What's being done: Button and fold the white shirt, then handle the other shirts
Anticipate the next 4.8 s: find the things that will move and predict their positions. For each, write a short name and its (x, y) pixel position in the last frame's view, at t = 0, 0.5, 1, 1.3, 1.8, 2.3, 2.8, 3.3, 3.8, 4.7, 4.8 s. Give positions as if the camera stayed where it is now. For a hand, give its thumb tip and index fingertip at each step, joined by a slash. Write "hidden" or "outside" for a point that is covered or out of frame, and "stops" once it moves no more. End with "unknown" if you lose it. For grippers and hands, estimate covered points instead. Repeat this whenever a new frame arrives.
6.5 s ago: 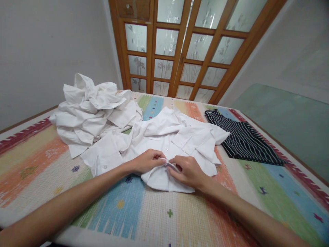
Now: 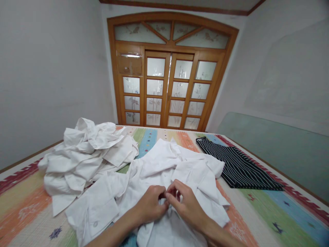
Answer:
left hand: (166, 203)/(168, 204) (165, 199)/(168, 202) (164, 197)/(168, 199) (168, 198)/(171, 197) (168, 196)/(170, 196) (168, 194)/(169, 197) (168, 193)/(167, 198) (165, 190)/(165, 196) (165, 191)/(166, 195) (170, 192)/(168, 199) (169, 191)/(167, 198)
right hand: (167, 194)/(168, 198) (171, 202)/(169, 201) (172, 201)/(170, 202) (172, 197)/(173, 200) (172, 195)/(173, 198) (172, 195)/(170, 197) (173, 197)/(169, 200) (172, 198)/(170, 201) (171, 199)/(169, 202) (173, 204)/(168, 205) (173, 207)/(169, 209)

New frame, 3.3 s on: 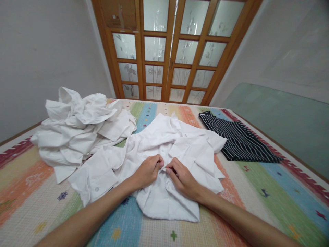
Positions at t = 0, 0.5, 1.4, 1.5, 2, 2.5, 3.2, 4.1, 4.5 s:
white button-up shirt: (164, 159) (164, 160) (164, 160) (165, 161) (163, 177) (161, 181) (165, 186) stops
left hand: (162, 163)/(162, 168) (162, 164)/(163, 167) (167, 165)/(165, 170) (166, 164)/(164, 170) (147, 180)/(140, 191) (138, 182)/(135, 189) (163, 168)/(164, 171) (162, 164)/(162, 168) (162, 165)/(160, 170)
right hand: (169, 170)/(166, 173) (168, 171)/(165, 173) (169, 176)/(164, 176) (169, 178)/(165, 180) (182, 174)/(190, 181) (172, 168)/(166, 171) (166, 165)/(166, 170) (163, 169)/(164, 171) (164, 169)/(161, 170)

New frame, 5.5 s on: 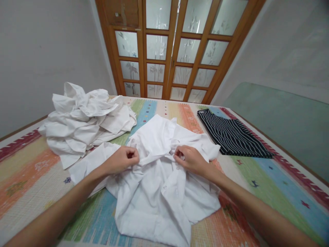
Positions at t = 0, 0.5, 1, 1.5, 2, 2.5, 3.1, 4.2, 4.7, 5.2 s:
left hand: (139, 160)/(136, 164) (159, 156)/(158, 154) (161, 153)/(160, 155) (162, 152)/(159, 154) (163, 149)/(162, 150) (164, 149)/(162, 152) (163, 149)/(161, 154) (149, 140)/(148, 143) (167, 144)/(170, 143) (161, 141)/(162, 144)
right hand: (175, 157)/(175, 157) (165, 155)/(158, 153) (166, 150)/(163, 151) (165, 148)/(166, 153) (162, 150)/(161, 148) (162, 151)/(162, 151) (163, 153)/(161, 150) (181, 151)/(180, 149) (178, 147)/(169, 145) (168, 145)/(162, 145)

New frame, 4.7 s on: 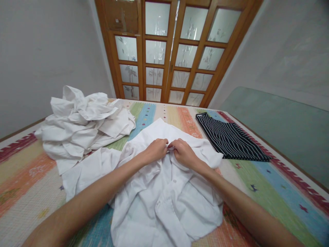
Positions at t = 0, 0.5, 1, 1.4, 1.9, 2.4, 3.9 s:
white button-up shirt: (159, 180) (157, 178) (154, 170) stops
left hand: (166, 148)/(169, 147) (160, 145)/(161, 149) (159, 142)/(158, 146) (159, 144)/(159, 148) (159, 143)/(158, 147) (159, 144)/(157, 147) (147, 135)/(146, 139)
right hand: (177, 151)/(168, 150) (167, 149)/(161, 150) (161, 146)/(159, 146) (160, 147)/(162, 146) (161, 146)/(164, 144) (160, 146)/(165, 144) (165, 141)/(165, 141)

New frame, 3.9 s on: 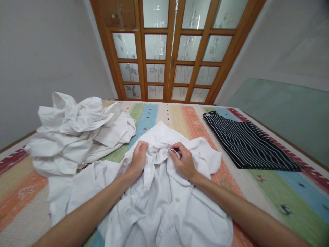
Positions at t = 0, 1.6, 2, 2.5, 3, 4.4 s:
white button-up shirt: (158, 189) (30, 74) (75, 138) (67, 143) (62, 145) (70, 140)
black striped shirt: (247, 143) (247, 143) (247, 143) (247, 143) (247, 142) (201, 165)
left hand: (147, 144)/(147, 149) (22, 67)/outside (89, 128)/(87, 118) (55, 159)/(61, 144) (64, 182)/(55, 188) (113, 158)/(113, 158)
right hand: (169, 152)/(169, 152) (168, 207)/(159, 183) unknown

